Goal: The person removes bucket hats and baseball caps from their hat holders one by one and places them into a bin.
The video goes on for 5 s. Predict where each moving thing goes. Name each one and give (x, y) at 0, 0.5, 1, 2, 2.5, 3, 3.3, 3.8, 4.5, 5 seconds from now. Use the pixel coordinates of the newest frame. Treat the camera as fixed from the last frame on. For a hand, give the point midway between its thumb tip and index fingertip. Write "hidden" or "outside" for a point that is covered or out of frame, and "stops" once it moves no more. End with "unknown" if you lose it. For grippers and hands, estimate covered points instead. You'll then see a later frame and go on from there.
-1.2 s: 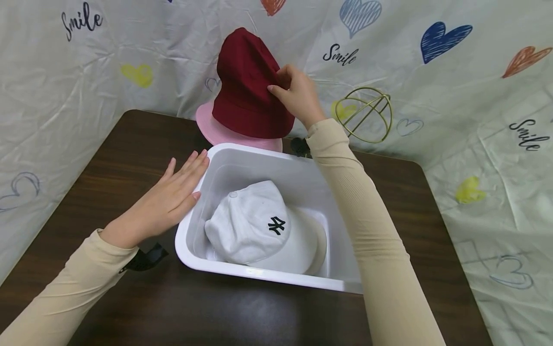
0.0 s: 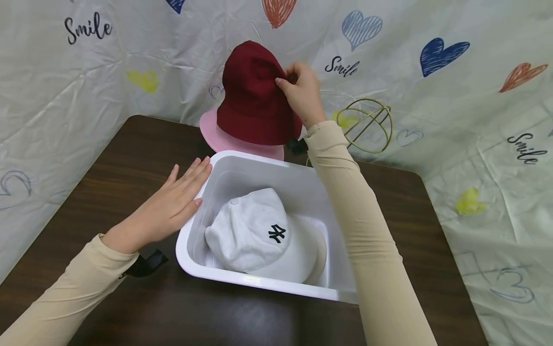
dark red bucket hat: (256, 96) (249, 101) (269, 73) (275, 103) (281, 106) (299, 113) (302, 118) (300, 117) (303, 134) (326, 121)
right hand: (286, 77) (275, 74) (310, 46) (310, 82) (326, 84) (349, 95) (354, 106) (334, 92) (336, 112) (363, 91)

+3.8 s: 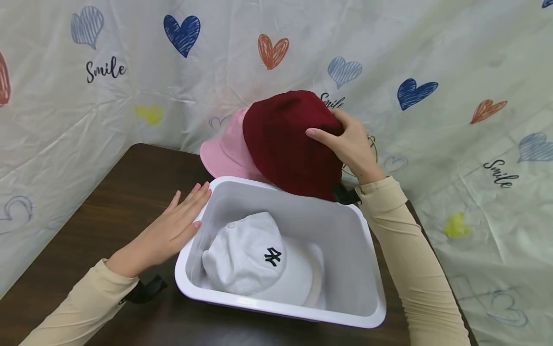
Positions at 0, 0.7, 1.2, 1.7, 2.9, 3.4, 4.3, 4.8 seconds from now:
dark red bucket hat: (292, 143) (294, 157) (315, 146) (296, 169) (265, 230) (261, 230) (267, 237) (267, 240)
right hand: (321, 122) (322, 139) (345, 122) (324, 166) (290, 276) (289, 281) (251, 271) (262, 271)

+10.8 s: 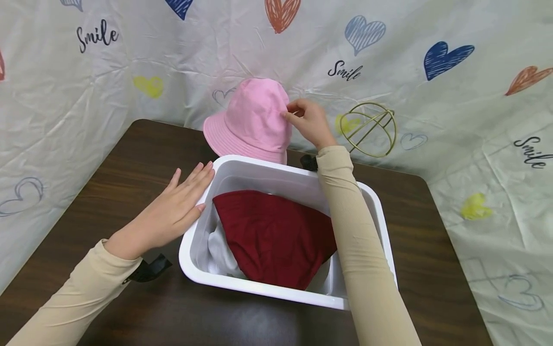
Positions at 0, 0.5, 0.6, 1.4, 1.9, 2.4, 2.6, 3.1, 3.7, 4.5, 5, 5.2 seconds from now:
pink bucket hat: (252, 121) (255, 121) (258, 121) (267, 106) (262, 122) (258, 120) (257, 120) (257, 118) (274, 86) (284, 101) (296, 109) (296, 117)
right hand: (291, 112) (294, 105) (296, 100) (310, 75) (312, 74) (281, 84) (273, 84) (278, 79) (312, 47) (311, 66) (329, 81) (330, 95)

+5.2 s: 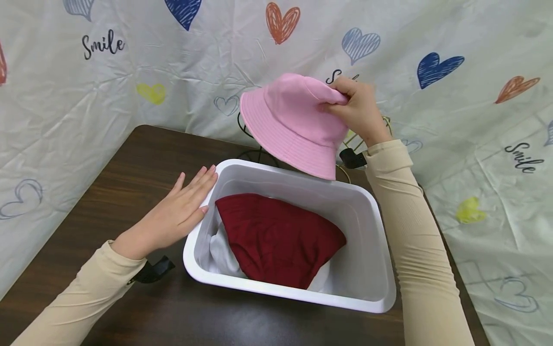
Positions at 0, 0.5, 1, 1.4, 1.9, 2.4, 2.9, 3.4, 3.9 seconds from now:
pink bucket hat: (296, 122) (302, 118) (297, 130) (296, 132) (285, 181) (289, 203) (282, 218) (290, 222) hidden
right hand: (328, 101) (342, 99) (342, 123) (328, 168) (327, 227) (319, 270) (318, 286) (320, 221) unknown

